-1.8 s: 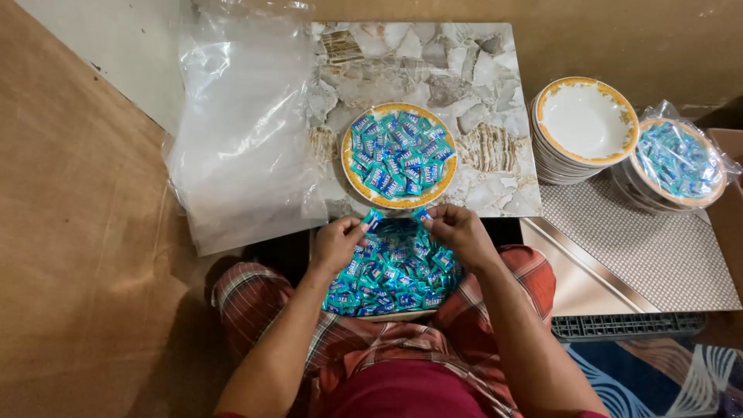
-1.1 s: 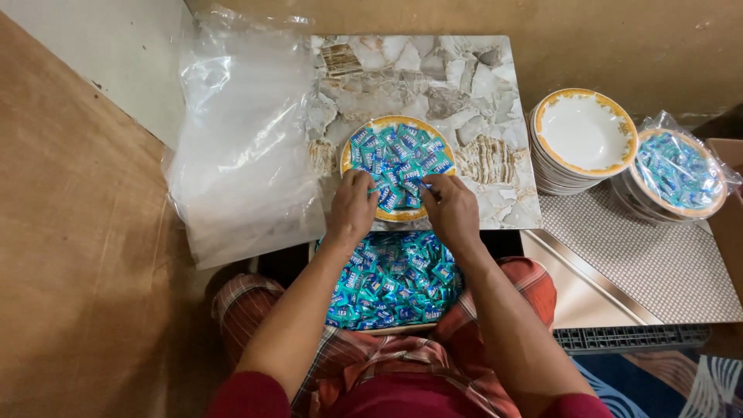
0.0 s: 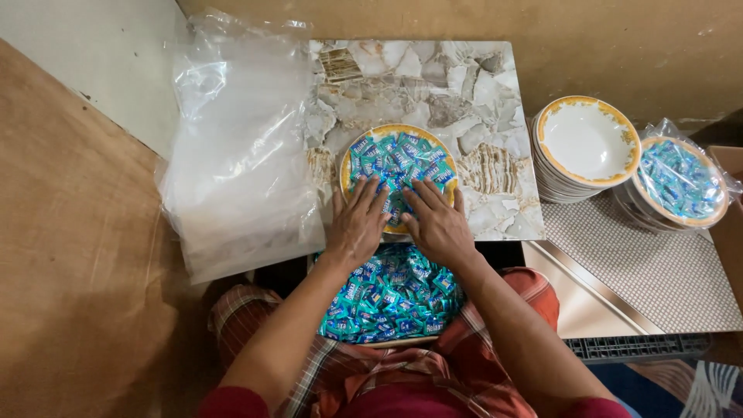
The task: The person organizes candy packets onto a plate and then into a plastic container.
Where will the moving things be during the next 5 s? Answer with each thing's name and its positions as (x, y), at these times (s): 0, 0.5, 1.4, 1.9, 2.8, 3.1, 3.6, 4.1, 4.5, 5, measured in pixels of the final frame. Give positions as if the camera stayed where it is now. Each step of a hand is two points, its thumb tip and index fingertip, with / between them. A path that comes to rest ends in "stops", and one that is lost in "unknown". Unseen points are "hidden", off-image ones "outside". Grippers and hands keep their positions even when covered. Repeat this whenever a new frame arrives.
teal candy packet: hidden hidden (355, 274) (362, 217) hidden hidden hidden hidden hidden hidden
teal candy packet: hidden hidden hidden hidden hidden hidden hidden (366, 273) (364, 248) (367, 202)
teal candy packet: hidden hidden hidden hidden hidden hidden hidden (409, 283) (432, 214) hidden
left hand: (389, 210)/(386, 187) (388, 243)/(379, 233) (354, 265)/(355, 264) (362, 225)/(354, 225) (365, 298)/(356, 281) (366, 295)/(359, 283) (365, 291)/(360, 279) (359, 276)/(366, 264) (359, 255)/(364, 246) (358, 215)/(365, 197)
right hand: (404, 216)/(406, 189) (417, 238)/(416, 234) (399, 298)/(398, 289) (408, 294)/(406, 287) (429, 218)/(426, 221) (412, 304)/(411, 287) (412, 306)/(412, 302) (414, 290)/(414, 284) (435, 210)/(434, 213) (428, 231)/(424, 235)

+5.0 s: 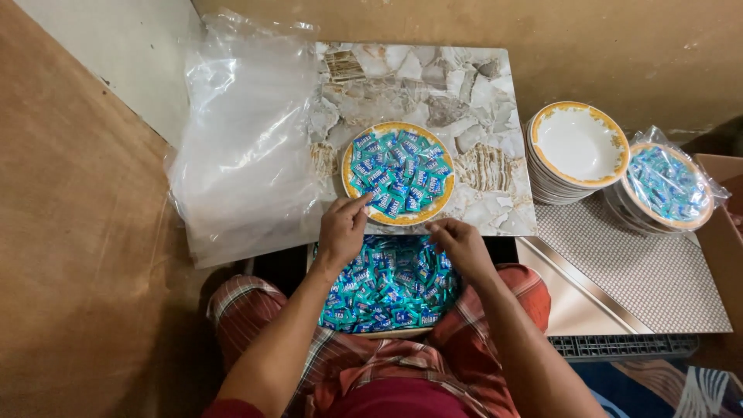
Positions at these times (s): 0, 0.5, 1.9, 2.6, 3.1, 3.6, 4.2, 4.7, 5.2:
teal candy packet: hidden hidden hidden hidden hidden (384, 249) (370, 197) hidden hidden
teal candy packet: hidden hidden hidden hidden hidden (428, 259) (423, 214) hidden hidden
left hand: (365, 209)/(371, 193) (382, 260)/(377, 263) (390, 257)/(386, 241) (392, 246)/(387, 247) (377, 296)/(382, 276) (379, 254)/(381, 254) (374, 206)/(371, 205) (374, 267)/(371, 268) (365, 287)/(361, 275)
right hand: (432, 227)/(426, 232) (407, 304)/(405, 294) (434, 230)/(433, 229) (413, 291)/(412, 283) (413, 292)/(411, 281) (436, 255)/(438, 246) (432, 213)/(433, 208) (423, 270)/(420, 267) (414, 296)/(409, 278)

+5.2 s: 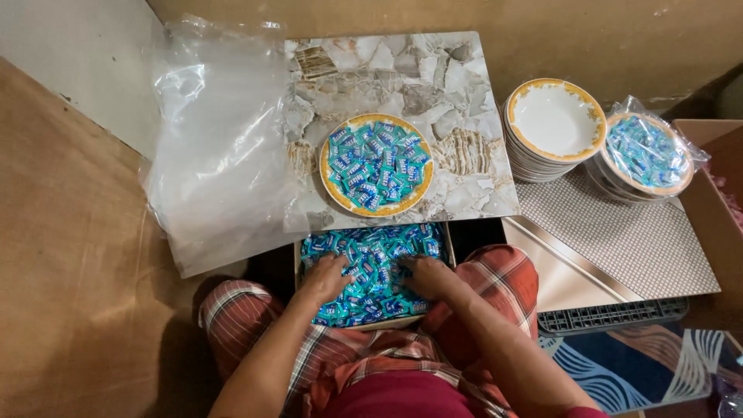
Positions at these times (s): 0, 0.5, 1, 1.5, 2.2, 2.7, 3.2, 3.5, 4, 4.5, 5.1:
teal candy packet: hidden hidden hidden hidden (359, 238) (350, 193) hidden hidden hidden hidden hidden
teal candy packet: hidden hidden hidden hidden (414, 237) (414, 199) hidden hidden hidden hidden hidden
left hand: (350, 278)/(346, 266) (345, 277)/(345, 260) (348, 274)/(347, 268) (348, 271)/(347, 268) (357, 244)/(355, 240) (349, 195)/(344, 192) (362, 234)/(361, 236) (352, 284)/(353, 271) (356, 288)/(355, 282) (358, 286)/(352, 284) (356, 247)/(353, 247)
right hand: (400, 282)/(395, 264) (401, 279)/(399, 266) (402, 286)/(403, 271) (405, 278)/(408, 272) (416, 238)/(417, 236) (419, 196)/(423, 197) (405, 242)/(404, 241) (407, 282)/(405, 271) (405, 284)/(405, 275) (407, 284)/(404, 274) (418, 255)/(413, 250)

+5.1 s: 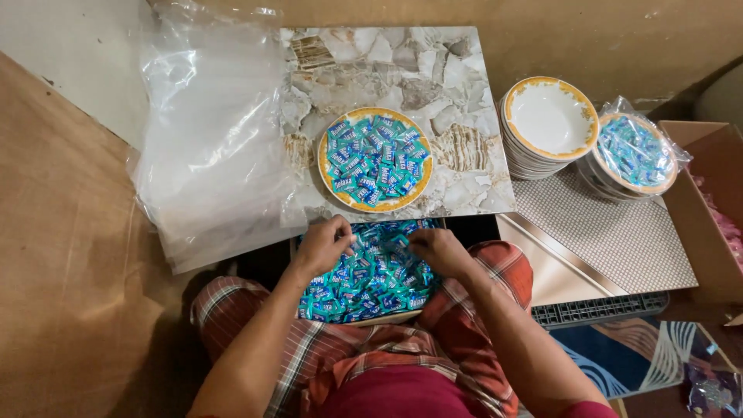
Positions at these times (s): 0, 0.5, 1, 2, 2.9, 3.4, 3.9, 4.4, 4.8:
teal candy packet: (349, 242) (349, 192) hidden hidden hidden hidden hidden hidden hidden
teal candy packet: (403, 243) (406, 192) hidden hidden hidden hidden hidden hidden hidden
teal candy packet: hidden hidden hidden hidden hidden (358, 228) (340, 198) (347, 170) hidden
teal candy packet: hidden hidden hidden hidden hidden (409, 203) (397, 173) hidden hidden
left hand: (352, 242)/(349, 241) (350, 193)/(345, 191) (350, 189)/(350, 182) (349, 279)/(351, 265) (346, 262)/(343, 268) (353, 226)/(350, 220) (347, 197)/(342, 189) (343, 168)/(347, 162) (345, 196)/(346, 192)
right hand: (414, 250)/(409, 244) (411, 200)/(408, 191) (404, 187)/(398, 169) (407, 277)/(411, 267) (405, 273)/(405, 268) (413, 209)/(416, 206) (399, 176)/(400, 163) (401, 188)/(397, 183) (370, 205)/(371, 180)

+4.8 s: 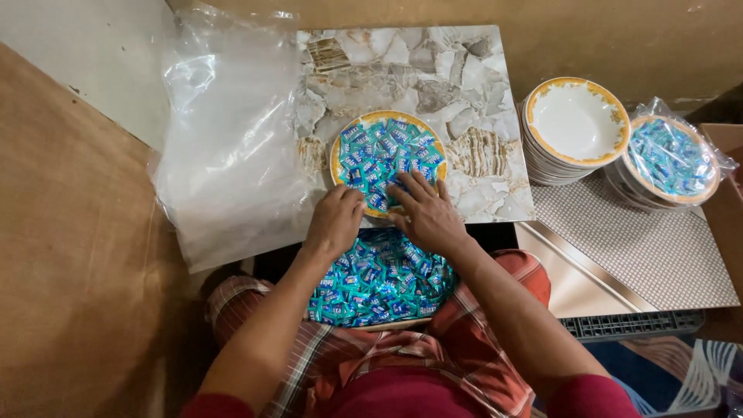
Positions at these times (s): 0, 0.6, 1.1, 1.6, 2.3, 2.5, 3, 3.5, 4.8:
left hand: (363, 203)/(363, 198) (354, 175)/(349, 150) (372, 211)/(370, 189) (379, 193)/(380, 176) (363, 178)/(355, 161) (343, 165)/(339, 153) (330, 166)/(328, 151) (342, 181)/(336, 171) (349, 187)/(340, 178)
right hand: (387, 214)/(390, 188) (374, 207)/(376, 178) (393, 216)/(394, 184) (401, 205)/(400, 176) (410, 190)/(412, 168) (456, 175)/(462, 154) (439, 181)/(445, 157) (440, 182)/(448, 166) (419, 215)/(413, 219)

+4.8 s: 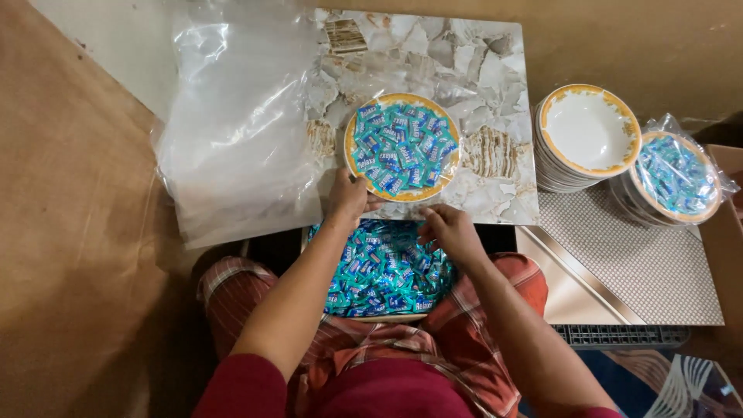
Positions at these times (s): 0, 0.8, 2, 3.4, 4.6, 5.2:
yellow-rimmed plate of candies: (402, 147) (402, 147) (423, 126) (404, 133) (403, 135) (420, 139)
clear plastic bag: (402, 147) (399, 150) (413, 158) (408, 171) (402, 159) (419, 159)
left hand: (357, 178)/(349, 168) (344, 174)/(352, 179) (372, 231)/(376, 238) (349, 204)/(348, 209) (353, 187)/(353, 185) (368, 181)/(368, 186)
right hand: (426, 213)/(420, 217) (422, 190)/(450, 181) (429, 169)/(459, 163) (396, 251)/(388, 242) (437, 163)/(441, 161) (451, 182)/(459, 156)

